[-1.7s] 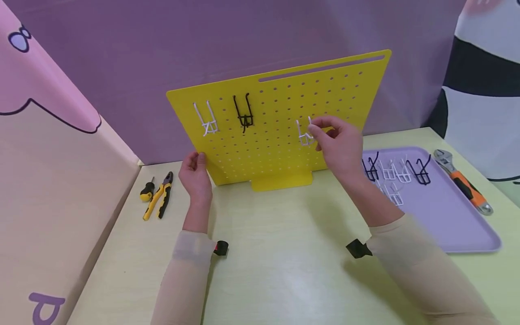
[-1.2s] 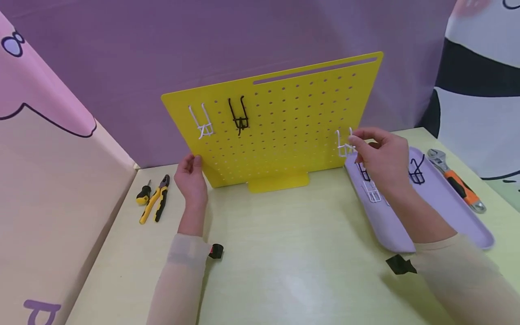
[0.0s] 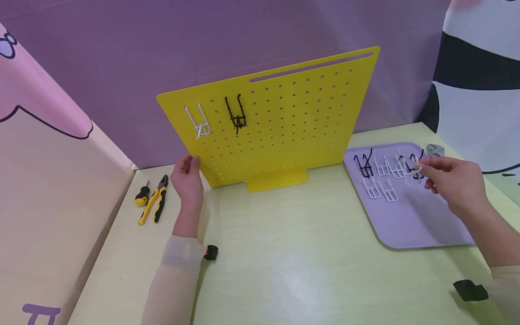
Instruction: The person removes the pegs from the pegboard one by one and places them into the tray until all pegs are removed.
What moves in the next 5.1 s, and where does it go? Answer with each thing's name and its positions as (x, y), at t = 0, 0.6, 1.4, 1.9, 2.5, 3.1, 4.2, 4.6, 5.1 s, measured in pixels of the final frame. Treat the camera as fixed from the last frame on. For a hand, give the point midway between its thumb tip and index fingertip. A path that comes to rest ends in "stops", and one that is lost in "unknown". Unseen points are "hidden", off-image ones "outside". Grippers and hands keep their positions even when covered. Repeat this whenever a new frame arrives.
small white wire peg: (412, 173) (409, 188) (404, 191) stops
right hand: (419, 164) (419, 178) (413, 184) (414, 183) (433, 164) (413, 142) (328, 134) (301, 131) (275, 125)

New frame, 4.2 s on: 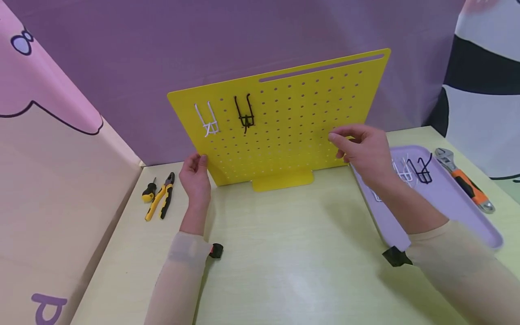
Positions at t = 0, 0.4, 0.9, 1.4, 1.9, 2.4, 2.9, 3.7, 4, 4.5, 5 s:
black wire peg: (245, 116) (245, 116) (245, 116) (245, 116) (246, 116) (244, 116) (242, 119) (274, 138) (294, 140) (333, 143) (368, 158)
right hand: (336, 136) (309, 132) (283, 125) (270, 115) (261, 110) (257, 107) (255, 110) (287, 129) (307, 129) (345, 132) (379, 145)

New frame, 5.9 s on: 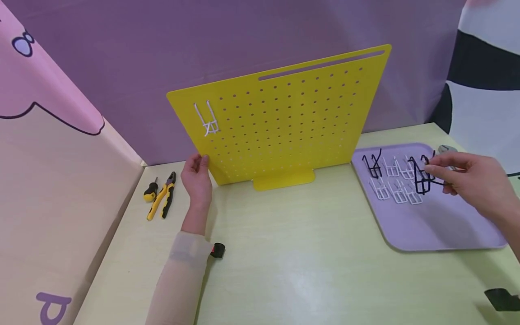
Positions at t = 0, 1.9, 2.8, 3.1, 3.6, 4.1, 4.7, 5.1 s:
black wire peg: (423, 180) (439, 198) stops
right hand: (428, 167) (470, 151) (407, 130) (377, 129) (321, 134) (275, 137) (245, 125) (229, 121)

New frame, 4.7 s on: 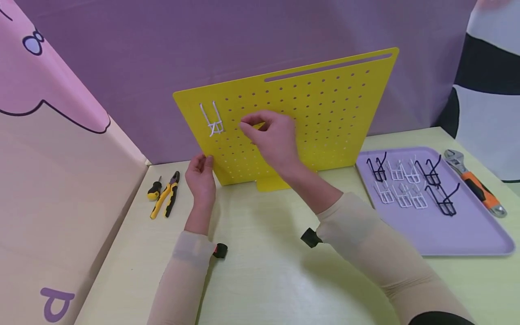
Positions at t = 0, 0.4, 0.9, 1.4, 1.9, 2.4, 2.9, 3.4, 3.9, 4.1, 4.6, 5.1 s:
large white wire peg: (214, 123) (214, 123) (214, 123) (211, 122) (210, 122) (210, 125) (214, 137) (253, 150) (303, 166) (323, 172) (360, 198) hidden
right hand: (250, 126) (234, 122) (229, 116) (227, 113) (229, 113) (228, 116) (231, 126) (268, 141) (316, 156) (334, 164) (370, 185) unknown

